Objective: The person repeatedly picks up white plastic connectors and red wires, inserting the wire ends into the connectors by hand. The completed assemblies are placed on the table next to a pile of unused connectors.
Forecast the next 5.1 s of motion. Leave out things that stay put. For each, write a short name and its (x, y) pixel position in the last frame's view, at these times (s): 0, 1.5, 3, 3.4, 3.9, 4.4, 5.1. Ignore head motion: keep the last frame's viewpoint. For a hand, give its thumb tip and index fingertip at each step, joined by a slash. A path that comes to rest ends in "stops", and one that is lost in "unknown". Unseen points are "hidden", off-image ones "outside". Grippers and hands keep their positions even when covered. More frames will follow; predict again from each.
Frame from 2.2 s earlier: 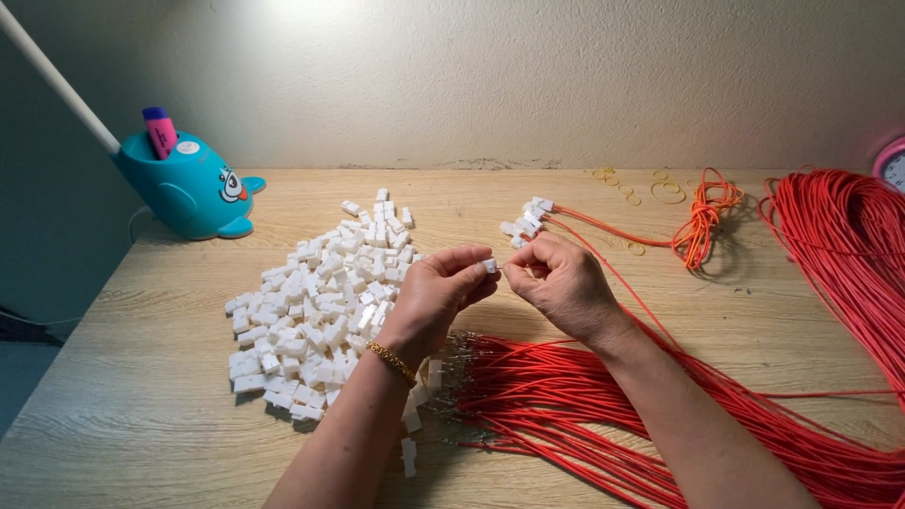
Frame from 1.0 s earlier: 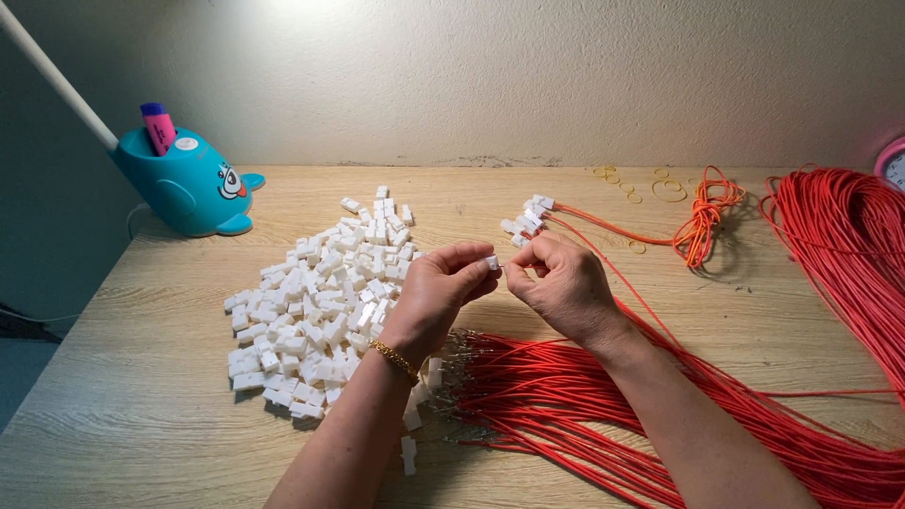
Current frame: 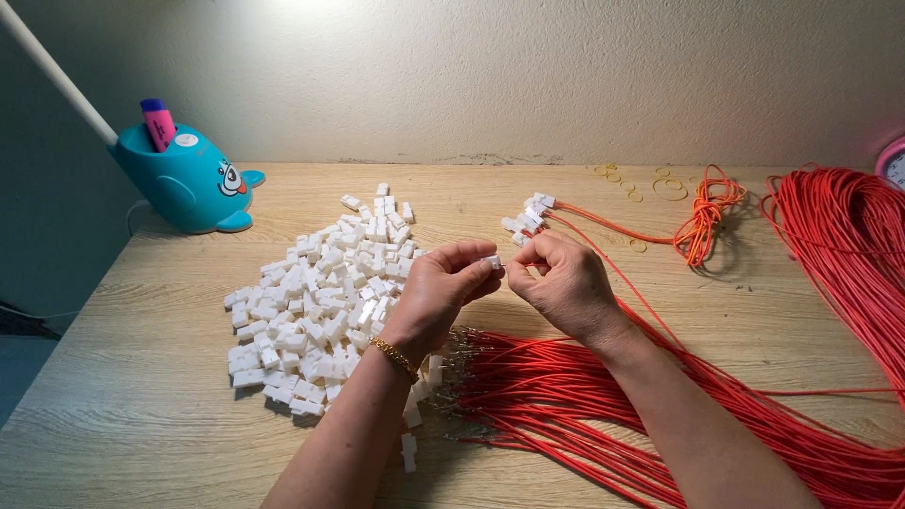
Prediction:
white plastic connector: (492, 262) (491, 265) (519, 243) stops
red wire with metal terminal: (506, 266) (502, 268) (557, 267) hidden hidden hidden hidden
white plastic connector: hidden hidden hidden (461, 258) (475, 259) (470, 250) (480, 258)
red wire with metal terminal: hidden hidden (499, 345) (504, 270) (504, 259) (509, 255) (513, 254)
left hand: (493, 264)/(495, 246) (489, 265)/(495, 247) (464, 291)/(458, 290) (453, 247)/(461, 233) (462, 251)/(465, 242) (470, 255)/(464, 239) (473, 264)/(481, 245)
right hand: (514, 268)/(517, 270) (511, 270)/(512, 272) (516, 355)/(529, 350) (528, 272)/(520, 273) (520, 260)/(517, 260) (526, 257)/(522, 250) (529, 258)/(527, 254)

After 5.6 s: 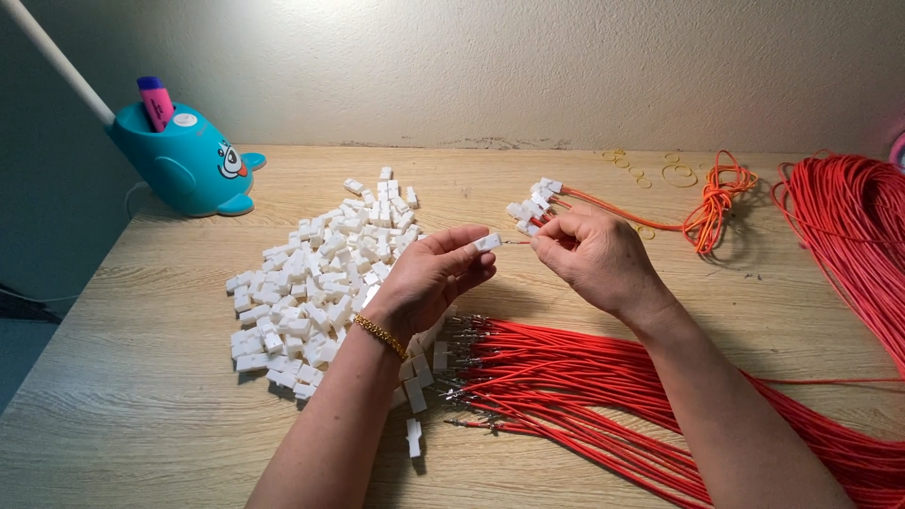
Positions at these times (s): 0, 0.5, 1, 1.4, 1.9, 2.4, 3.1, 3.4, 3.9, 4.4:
white plastic connector: (486, 243) (496, 246) (496, 248) (499, 251) (528, 237) (509, 237) stops
red wire with metal terminal: (525, 243) (519, 249) (517, 249) (516, 253) (554, 240) (544, 246) stops
red wire with metal terminal: hidden hidden hidden hidden hidden hidden (506, 326) (507, 279) (517, 243) (523, 243)
left hand: (478, 248)/(486, 232) (483, 248)/(491, 235) (485, 249)/(492, 236) (491, 250)/(497, 237) (464, 237)/(462, 217) (438, 276)/(441, 267) (433, 251)/(444, 250) (443, 248)/(452, 239) (465, 230)/(468, 227) (487, 250)/(472, 223)
right hand: (536, 246)/(538, 247) (528, 251)/(531, 253) (523, 251)/(526, 252) (518, 254)/(520, 255) (566, 233)/(560, 228) (529, 303)/(526, 305) (517, 325)/(533, 332) (532, 292)/(539, 298) (535, 257)/(530, 254) (541, 248)/(534, 252)

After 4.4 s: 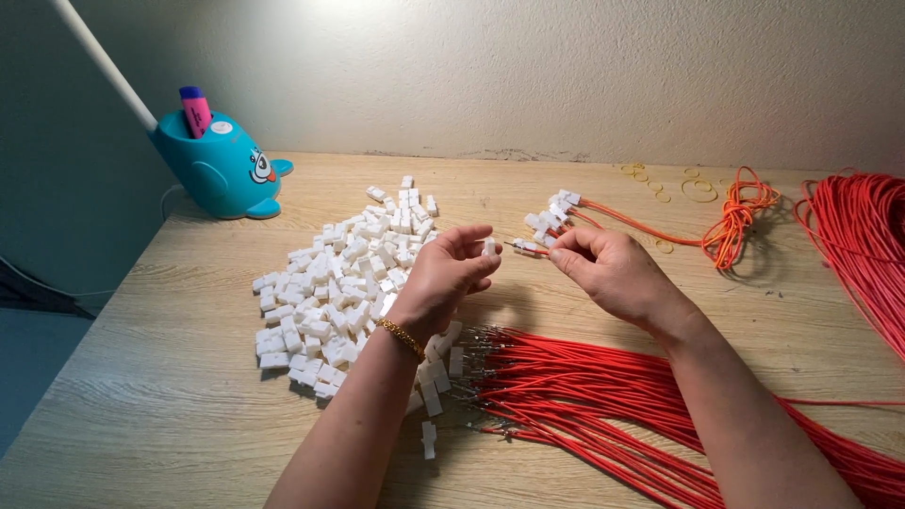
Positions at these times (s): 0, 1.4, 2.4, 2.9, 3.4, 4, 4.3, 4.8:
white plastic connector: (489, 246) (509, 254) (516, 263) (544, 237) stops
red wire with metal terminal: (539, 252) (543, 254) (539, 263) (567, 242) (575, 257) (575, 257) (575, 257) hidden
red wire with metal terminal: hidden hidden hidden hidden hidden (515, 333) (518, 305) (544, 273)
left hand: (503, 257)/(489, 231) (497, 259)/(507, 240) (506, 263)/(517, 246) (494, 249)/(495, 225) (463, 283)/(458, 265) (460, 296)/(449, 285) (483, 256)/(476, 251) (477, 261)/(482, 249)
right hand: (556, 256)/(549, 261) (554, 264)/(557, 262) (548, 272)/(550, 273) (571, 249)/(568, 246) (535, 315)/(533, 314) (523, 339)/(536, 345) (532, 317)/(540, 332) (548, 280)/(548, 291)

